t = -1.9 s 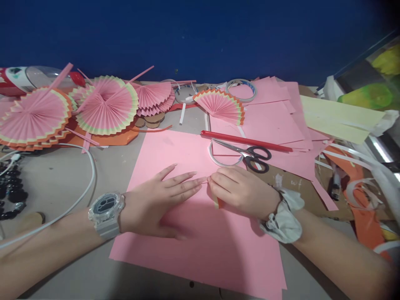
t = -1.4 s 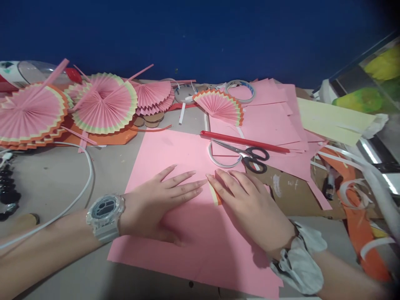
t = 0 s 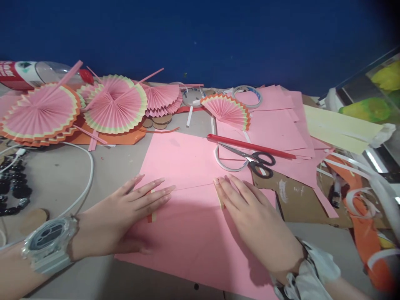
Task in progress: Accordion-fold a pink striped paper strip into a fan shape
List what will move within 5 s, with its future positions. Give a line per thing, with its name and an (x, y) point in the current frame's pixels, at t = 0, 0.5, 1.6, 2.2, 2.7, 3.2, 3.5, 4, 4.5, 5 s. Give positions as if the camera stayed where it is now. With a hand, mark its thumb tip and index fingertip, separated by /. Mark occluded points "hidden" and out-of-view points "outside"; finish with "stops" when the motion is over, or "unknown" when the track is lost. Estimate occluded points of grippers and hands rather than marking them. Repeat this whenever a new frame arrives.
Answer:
pink paper strip with orange and yellow striped edges: (186, 201) (187, 202) (189, 205) (189, 208) (189, 210) (189, 211) (189, 211) (188, 210) (186, 204) (191, 204)
left hand: (152, 241)/(173, 197) (139, 205)/(150, 188) (171, 192)/(171, 188) (176, 194)/(176, 195) (167, 194)/(174, 196) (158, 197)/(175, 199) (154, 200)/(175, 200) (148, 226)/(167, 197) (148, 216)/(161, 188) (159, 191)/(162, 191)
right hand: (238, 207)/(218, 184) (239, 209)/(217, 184) (202, 188)/(207, 189) (204, 192)/(204, 197) (214, 200)/(205, 204) (219, 204)/(204, 202) (222, 207)/(204, 202) (238, 217)/(214, 207) (230, 217)/(214, 198) (223, 191)/(221, 195)

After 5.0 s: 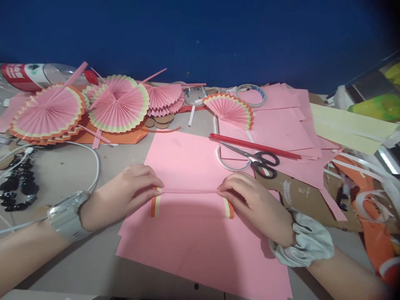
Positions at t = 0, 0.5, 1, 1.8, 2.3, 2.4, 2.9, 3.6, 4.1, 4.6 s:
left hand: (159, 190)/(163, 190) (158, 187)/(158, 187) (153, 189)/(157, 188) (146, 187)/(157, 188) (138, 191)/(161, 191) (136, 193)/(161, 192) (157, 228)/(160, 189) (180, 236)/(177, 186) (185, 239)/(180, 189) (199, 254)/(198, 191)
right hand: (225, 191)/(223, 195) (226, 190)/(226, 194) (232, 191)/(226, 194) (231, 192)/(227, 193) (237, 197)/(224, 197) (239, 199)/(226, 198) (247, 222)/(225, 202) (220, 219)/(210, 193) (205, 226)/(208, 192) (194, 226)/(200, 190)

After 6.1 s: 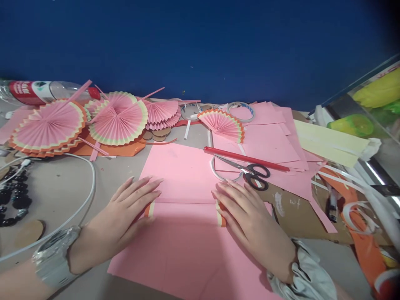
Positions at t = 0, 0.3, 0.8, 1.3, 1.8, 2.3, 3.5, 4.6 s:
pink paper strip with orange and yellow striped edges: (186, 212) (184, 211) (188, 204) (186, 210) (183, 204) (180, 206) (183, 206) (195, 215)
left hand: (149, 215)/(161, 194) (166, 186)/(162, 190) (175, 189)/(169, 197) (175, 200)/(174, 195) (170, 183)/(153, 197) (168, 179)/(171, 190) (175, 194)/(176, 187) (183, 199)/(181, 212)
right hand: (223, 212)/(213, 194) (214, 198)/(202, 193) (207, 197)/(214, 195) (212, 197)/(210, 198) (209, 202)/(203, 196) (211, 206)/(195, 190) (207, 202)/(199, 191) (204, 202)/(208, 208)

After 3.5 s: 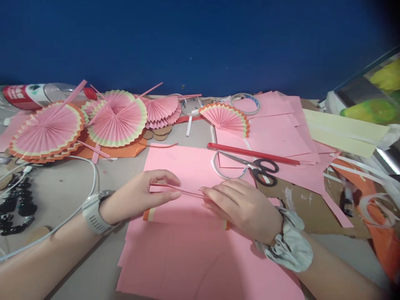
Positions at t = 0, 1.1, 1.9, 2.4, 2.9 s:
pink paper strip with orange and yellow striped edges: (188, 208) (202, 218) (200, 199) (203, 187) (205, 209)
left hand: (179, 197)/(180, 188) (188, 202)/(187, 215) (172, 182)/(166, 169) (167, 183)/(168, 183) unknown
right hand: (213, 202)/(204, 192) (210, 204)/(214, 209) (227, 184)/(244, 191) (243, 170)/(257, 185) (235, 175)/(234, 183)

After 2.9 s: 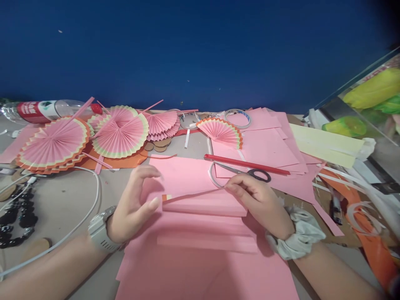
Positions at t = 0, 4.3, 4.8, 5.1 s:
pink paper strip with orange and yellow striped edges: (203, 217) (199, 218) (197, 224) (196, 218)

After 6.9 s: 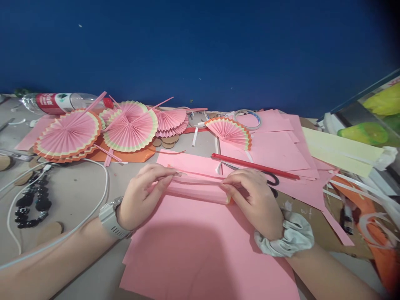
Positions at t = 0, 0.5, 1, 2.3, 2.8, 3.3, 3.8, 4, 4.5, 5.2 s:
pink paper strip with orange and yellow striped edges: (198, 188) (203, 202) (207, 213) (213, 236) (224, 152) (199, 202) (201, 200) (201, 200) (201, 195) (201, 192)
left hand: (168, 179)/(177, 173) (170, 215)/(187, 212) (172, 243)/(172, 232) (187, 214)/(184, 223) (168, 177)/(196, 175) (174, 231)/(185, 229) (182, 228)/(188, 229) (180, 226)/(188, 226) (179, 217)/(180, 222) (175, 213)/(170, 220)
right hand: (227, 186)/(226, 185) (235, 221)/(221, 220) (240, 270)/(226, 241) (242, 221)/(235, 211) (270, 186)/(261, 188) (225, 233)/(215, 231) (224, 229)/(212, 226) (224, 227)/(214, 227) (219, 221)/(223, 225) (226, 215)/(231, 223)

